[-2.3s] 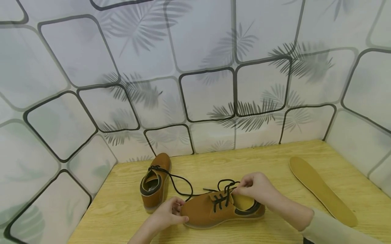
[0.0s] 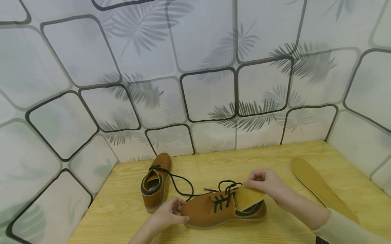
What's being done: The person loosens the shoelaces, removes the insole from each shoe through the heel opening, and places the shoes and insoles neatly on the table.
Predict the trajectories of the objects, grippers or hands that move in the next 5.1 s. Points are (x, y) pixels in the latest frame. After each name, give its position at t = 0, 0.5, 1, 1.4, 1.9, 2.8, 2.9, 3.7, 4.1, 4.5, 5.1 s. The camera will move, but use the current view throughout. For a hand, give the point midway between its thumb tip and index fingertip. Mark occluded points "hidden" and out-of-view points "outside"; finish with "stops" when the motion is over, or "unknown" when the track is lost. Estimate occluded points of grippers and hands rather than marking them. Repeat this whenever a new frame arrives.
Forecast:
right hand: (245, 185) (251, 187) (254, 188) (255, 188) (257, 186) (257, 187) (257, 188) (256, 196) (257, 201) (259, 198) (264, 196)

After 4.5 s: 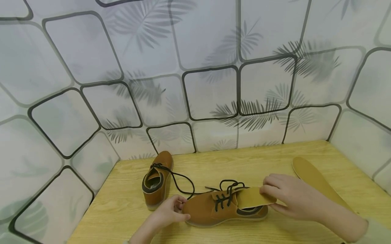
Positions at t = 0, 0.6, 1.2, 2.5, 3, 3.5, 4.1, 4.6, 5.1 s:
tan insole: (244, 198) (245, 198) (247, 198) (251, 197) (253, 196) (255, 195) (257, 194) (260, 194) (262, 193)
right hand: (261, 198) (266, 195) (271, 194) (279, 192) (282, 191) (283, 190) (287, 190) (289, 189) (294, 189)

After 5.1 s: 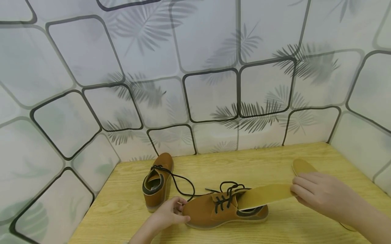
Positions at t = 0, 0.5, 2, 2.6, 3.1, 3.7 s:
tan insole: (262, 195) (265, 194) (276, 189) (283, 187) (291, 185) (303, 178)
right hand: (294, 190) (297, 192) (310, 187) (318, 185) (329, 183) (342, 179)

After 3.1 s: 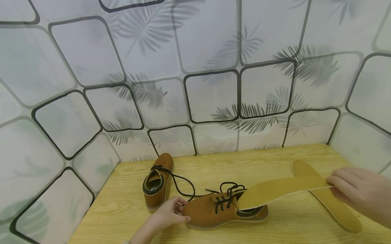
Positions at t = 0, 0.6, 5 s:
tan insole: (291, 185) (303, 178) hidden
right hand: (329, 184) (342, 180) unknown

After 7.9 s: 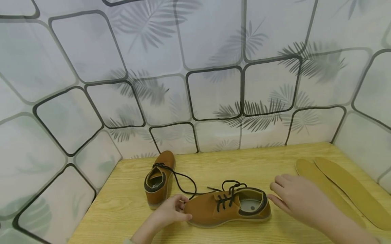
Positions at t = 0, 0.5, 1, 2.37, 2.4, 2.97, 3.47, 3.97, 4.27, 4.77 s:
brown lace-up shoe: (226, 209) (226, 209) (226, 209) (226, 208) (226, 207) (227, 195) (226, 185) (223, 180) (220, 179) (215, 179)
left hand: (190, 211) (191, 211) (190, 210) (191, 204) (191, 204) (192, 185) (193, 170) (194, 162) (196, 159) (200, 160)
right hand: (272, 195) (261, 198) (261, 200) (263, 198) (263, 198) (265, 195) (258, 187) (249, 187) (242, 186) (230, 188)

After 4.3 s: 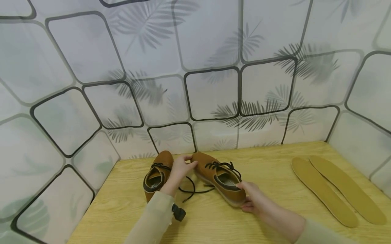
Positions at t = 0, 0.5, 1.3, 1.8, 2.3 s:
brown lace-up shoe: (218, 178) (213, 178) (204, 179) (201, 176) (201, 175)
left hand: (195, 159) (198, 160) (197, 167) (194, 166) (193, 165)
right hand: (240, 185) (228, 186) (216, 194) (214, 191) (211, 190)

